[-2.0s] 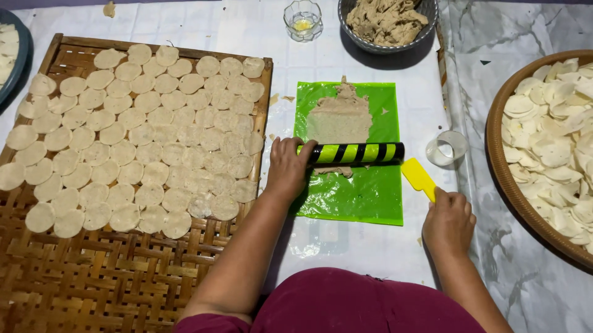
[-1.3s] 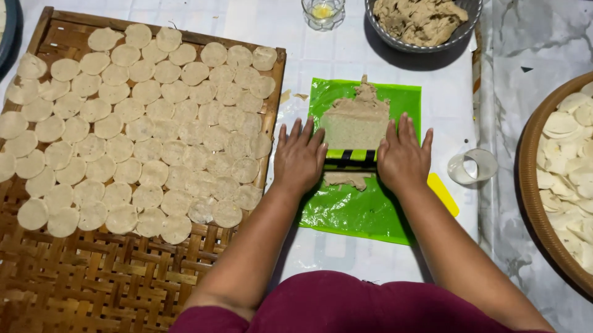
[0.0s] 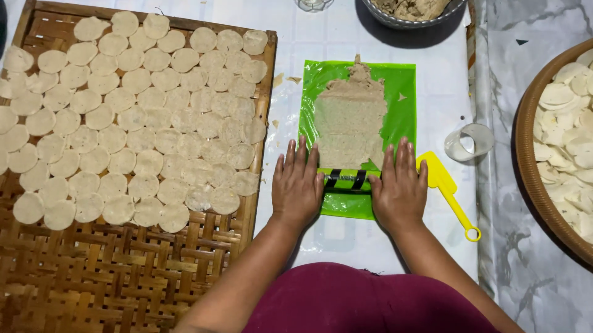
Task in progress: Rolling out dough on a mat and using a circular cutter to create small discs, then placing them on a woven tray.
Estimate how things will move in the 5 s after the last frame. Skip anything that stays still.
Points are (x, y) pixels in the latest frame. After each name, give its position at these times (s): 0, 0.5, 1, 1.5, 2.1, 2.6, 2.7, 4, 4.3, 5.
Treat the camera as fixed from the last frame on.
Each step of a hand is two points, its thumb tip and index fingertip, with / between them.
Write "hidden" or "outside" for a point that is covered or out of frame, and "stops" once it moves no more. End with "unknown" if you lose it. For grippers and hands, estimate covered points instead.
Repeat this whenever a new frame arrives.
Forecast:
green and black striped rolling pin: (348, 180) (352, 209) (353, 134) (352, 96) (350, 67) (350, 72) (350, 69) (353, 78) (346, 65) (362, 84)
left hand: (321, 174)/(314, 147) (315, 213)/(315, 189) (332, 126)/(316, 102) (321, 73)/(312, 52) (326, 38)/(313, 28) (325, 57)/(314, 42) (325, 47)/(314, 35) (326, 59)/(313, 45) (322, 27)/(311, 18) (324, 73)/(312, 48)
right hand: (371, 175)/(390, 147) (392, 225)/(392, 195) (369, 137)/(395, 114) (379, 91)/(391, 79) (368, 52)/(389, 41) (363, 70)/(389, 52) (364, 57)/(389, 45) (358, 83)/(388, 60) (361, 43)/(382, 45) (441, 217)/(451, 190)

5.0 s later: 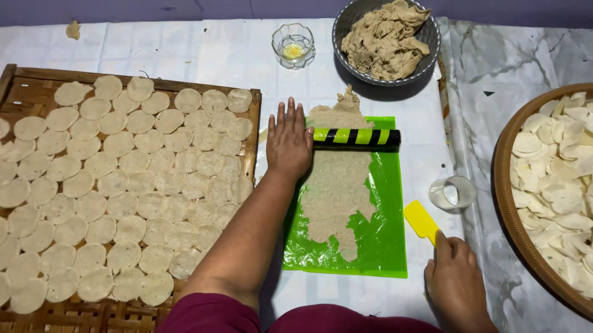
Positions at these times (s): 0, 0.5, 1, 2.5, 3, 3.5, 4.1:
green and black striped rolling pin: (347, 138) (345, 142) (340, 142) (332, 140) (330, 140) (338, 141) (346, 147)
yellow plastic spatula: (428, 228) (410, 178) (364, 114) (326, 73) (329, 100) (373, 83) (437, 245)
small scrap of dough: (345, 104) (345, 104) (345, 104) (331, 101) (324, 110) (348, 99) (354, 218)
left hand: (310, 129)/(297, 106) (312, 135)/(299, 114) (311, 135)/(299, 115) (311, 137)/(297, 113) (312, 139)/(299, 116) (310, 136)/(298, 114) (306, 159)/(304, 137)
right hand: (433, 264)/(440, 236) (417, 190)/(420, 190) (372, 118)/(371, 115) (341, 92)/(335, 72) (339, 108)/(337, 97) (357, 123)/(369, 98) (418, 266)/(446, 249)

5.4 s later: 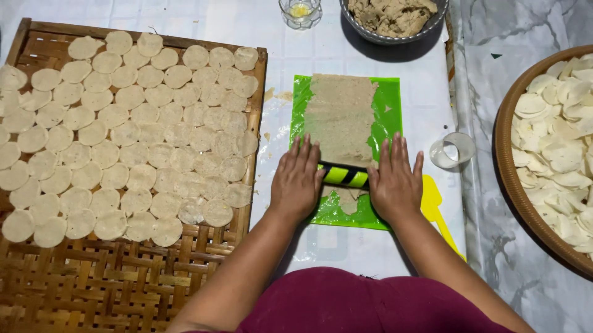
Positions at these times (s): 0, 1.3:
green and black striped rolling pin: (346, 176) (342, 142)
left hand: (323, 166)/(316, 144) (314, 120)/(310, 98)
right hand: (371, 163)/(385, 141) (367, 112)/(376, 93)

